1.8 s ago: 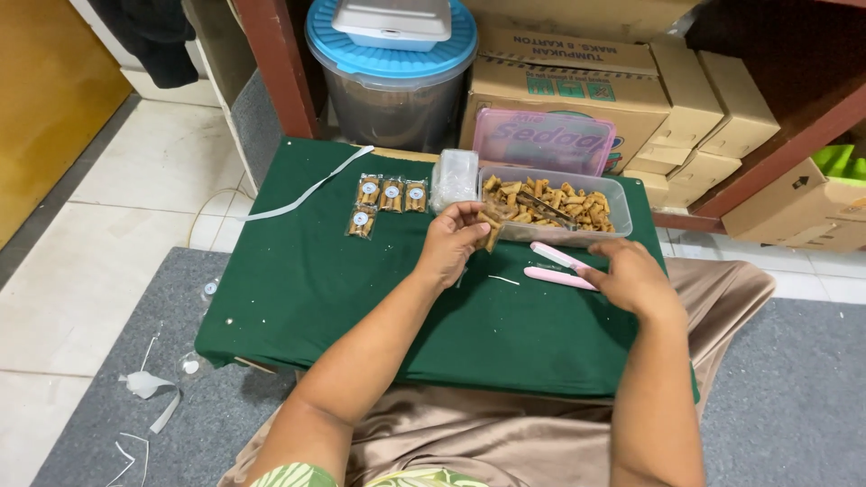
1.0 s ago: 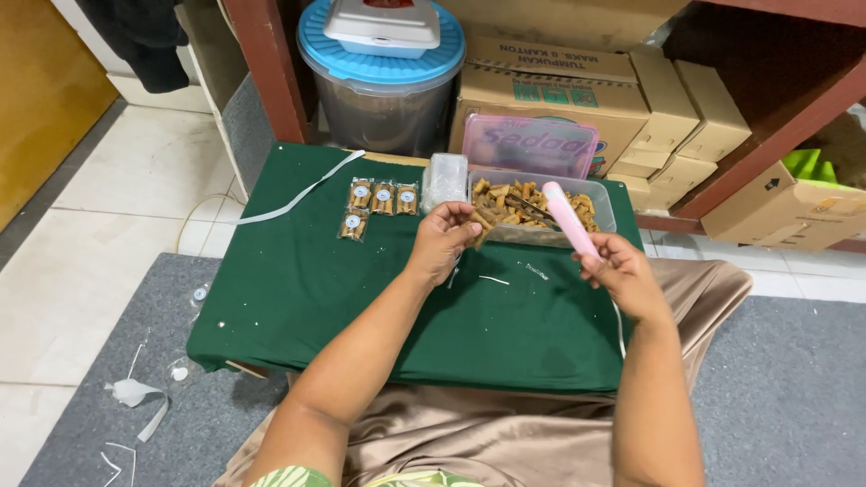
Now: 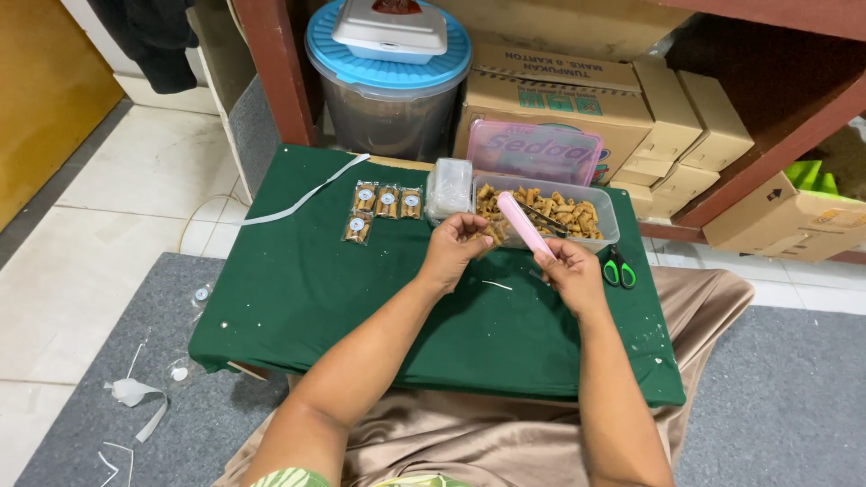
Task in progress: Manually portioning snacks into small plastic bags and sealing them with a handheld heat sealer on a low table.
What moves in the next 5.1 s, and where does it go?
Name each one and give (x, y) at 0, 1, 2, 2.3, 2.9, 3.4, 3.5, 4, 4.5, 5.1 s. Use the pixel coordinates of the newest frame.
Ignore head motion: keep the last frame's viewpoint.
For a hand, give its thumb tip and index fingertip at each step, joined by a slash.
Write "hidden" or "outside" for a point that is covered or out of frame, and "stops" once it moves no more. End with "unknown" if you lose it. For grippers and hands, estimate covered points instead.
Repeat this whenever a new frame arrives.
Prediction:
pink handheld heat sealer: (526, 230) (523, 235) (519, 237) (520, 240) (516, 250) (514, 253) (512, 253) (512, 257) stops
small clear snack bag: (494, 235) (493, 239) (491, 241) (491, 244) (486, 251) (482, 255) (482, 255) (491, 254) hidden hidden
left hand: (494, 242)/(485, 223) (495, 243)/(486, 223) (496, 244)/(487, 225) (496, 245)/(486, 226) (498, 240)/(490, 210) (498, 246)/(495, 227) (497, 246)/(494, 227) (503, 252)/(502, 236) stops
right hand: (539, 254)/(540, 243) (532, 259)/(535, 246) (531, 262)/(533, 251) (530, 263)/(531, 252) (521, 273)/(527, 260) (518, 274)/(525, 264) (518, 273)/(524, 263) (511, 269)/(514, 256) (510, 270)/(514, 260) (511, 273)/(515, 265)

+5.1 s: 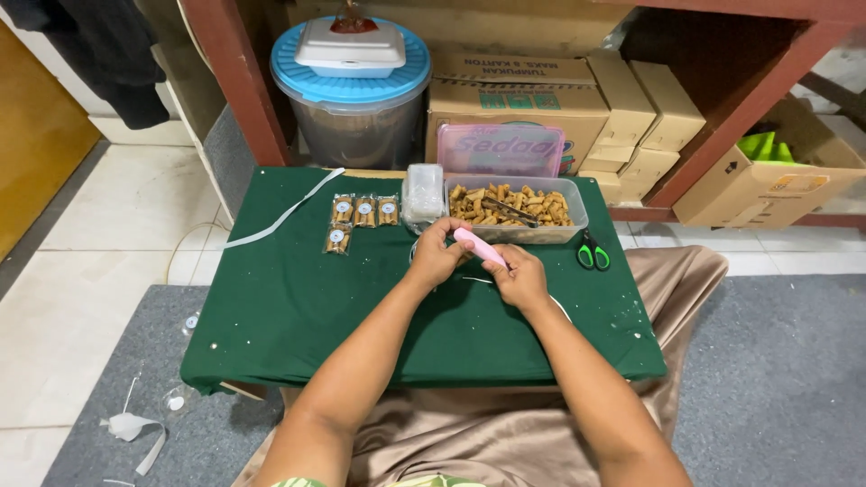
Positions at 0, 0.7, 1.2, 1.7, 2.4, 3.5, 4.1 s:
pink handheld heat sealer: (486, 252) (489, 248) (518, 222) (526, 233) (536, 230) (517, 258) (511, 266)
small clear snack bag: hidden (462, 244) (468, 240) (482, 253) (493, 258) (439, 220) (450, 230)
left hand: (476, 247)/(472, 231) (472, 254)/(472, 242) (474, 250)/(475, 237) (491, 265)/(490, 250) (498, 272)/(493, 255) (448, 221)/(439, 210) (454, 227)/(447, 212)
right hand: (482, 262)/(486, 254) (486, 259)/(489, 249) (521, 239)/(515, 230) (498, 256)/(512, 234) (502, 251)/(518, 233) (510, 287)/(523, 261) (513, 296)/(523, 263)

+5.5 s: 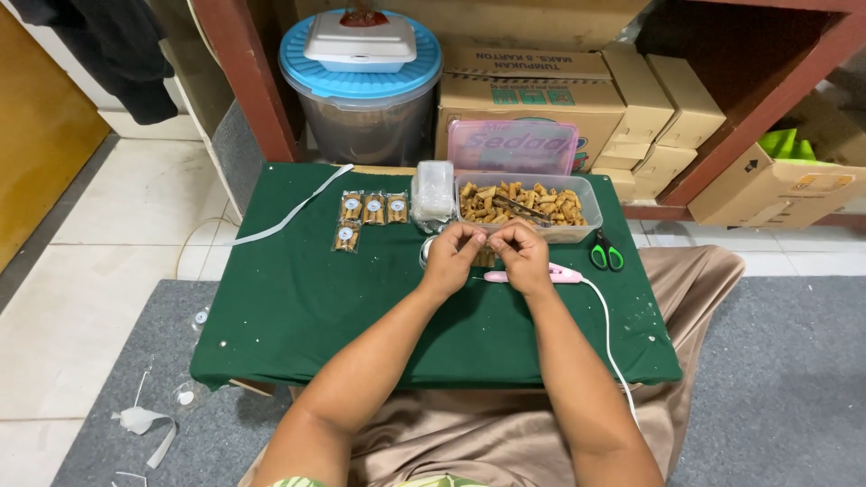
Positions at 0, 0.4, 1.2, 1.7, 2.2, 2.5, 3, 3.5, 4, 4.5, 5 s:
left hand: (484, 238)/(485, 239) (483, 239)/(479, 222) (500, 241)/(487, 219) (492, 242)/(494, 230) (481, 238)/(483, 238) stops
right hand: (488, 240)/(490, 244) (496, 230)/(491, 229) (486, 238)/(490, 226) (497, 230)/(498, 231) (492, 233)/(495, 240) (493, 232)/(493, 231) (509, 223)/(507, 227) (494, 237)/(492, 232) (488, 245)/(494, 243) (490, 240)/(495, 243) (499, 227)/(498, 228)

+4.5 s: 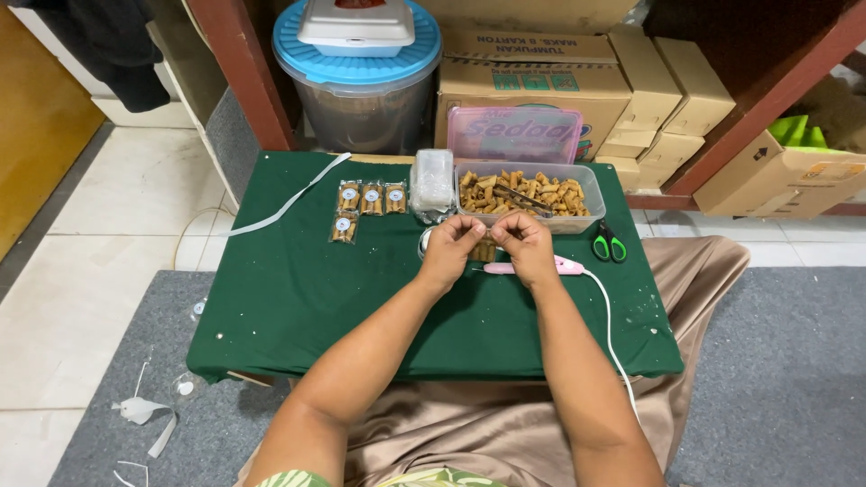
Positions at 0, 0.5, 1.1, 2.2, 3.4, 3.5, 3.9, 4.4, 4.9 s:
pink handheld heat sealer: (539, 266) (539, 266) (539, 266) (539, 266) (531, 266) (534, 265) (577, 265) stops
small clear snack bag: (484, 248) (488, 243) (477, 232) (433, 243) (479, 292) (484, 292) (498, 282) stops
left hand: (482, 230)/(482, 227) (483, 230)/(483, 224) (474, 219)/(467, 210) (426, 241)/(418, 230) (476, 314)/(473, 295) (481, 312)/(477, 296) (501, 303)/(493, 281) (443, 239)/(436, 236) (454, 259)/(430, 222)
right hand: (490, 232)/(494, 234) (499, 219)/(498, 219) (480, 234)/(491, 215) (437, 261)/(445, 235) (560, 290)/(563, 265) (566, 288)/(566, 268) (604, 296)/(613, 265) (473, 243)/(461, 234) (472, 238)/(463, 231)

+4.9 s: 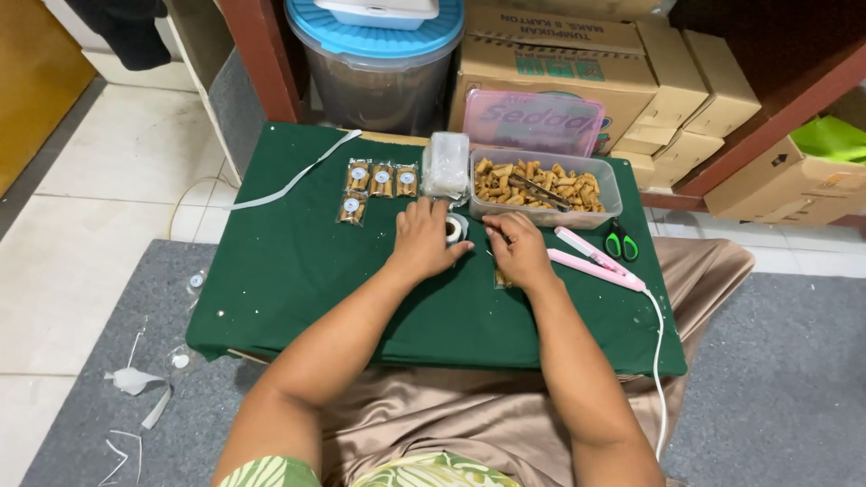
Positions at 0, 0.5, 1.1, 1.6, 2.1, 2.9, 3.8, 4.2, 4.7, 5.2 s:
left hand: (468, 249)/(446, 210) (455, 252)/(457, 226) (449, 254)/(451, 227) (451, 248)/(442, 231) (454, 237)/(445, 227) (450, 246)/(450, 232) (455, 243)/(454, 233) (461, 237)/(460, 227) stops
right hand: (489, 229)/(480, 221) (481, 242)/(479, 224) (481, 242)/(475, 229) (496, 235)/(492, 224) (483, 245)/(478, 236) (472, 249)/(467, 237) (474, 244)/(468, 234) (469, 242)/(475, 223) (470, 239)/(478, 223) (476, 235)/(479, 224)

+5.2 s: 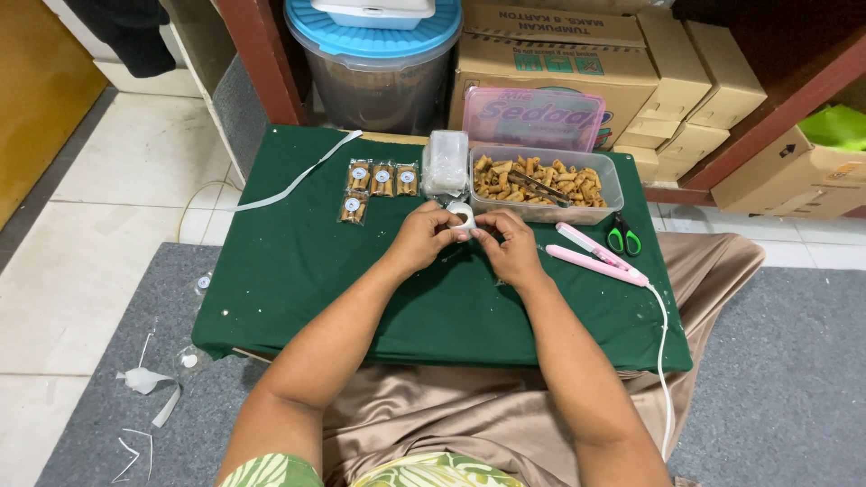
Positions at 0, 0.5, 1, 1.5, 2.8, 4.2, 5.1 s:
roll of sticker labels: (460, 218) (454, 214) (436, 216) stops
small round sticker label: hidden (474, 222) (481, 216) (474, 225) (478, 223) (494, 222) (491, 250)
left hand: (465, 237)/(461, 228) (456, 233)/(451, 224) (460, 231)/(439, 208) (470, 225)/(462, 232) (468, 228)/(472, 224) (478, 239)/(481, 220) (483, 270)/(480, 265)
right hand: (472, 232)/(476, 221) (487, 223)/(483, 222) (489, 218)/(488, 217) (477, 223)/(483, 228) (483, 227)/(484, 226) (499, 225)/(499, 225) (494, 252)/(491, 224)

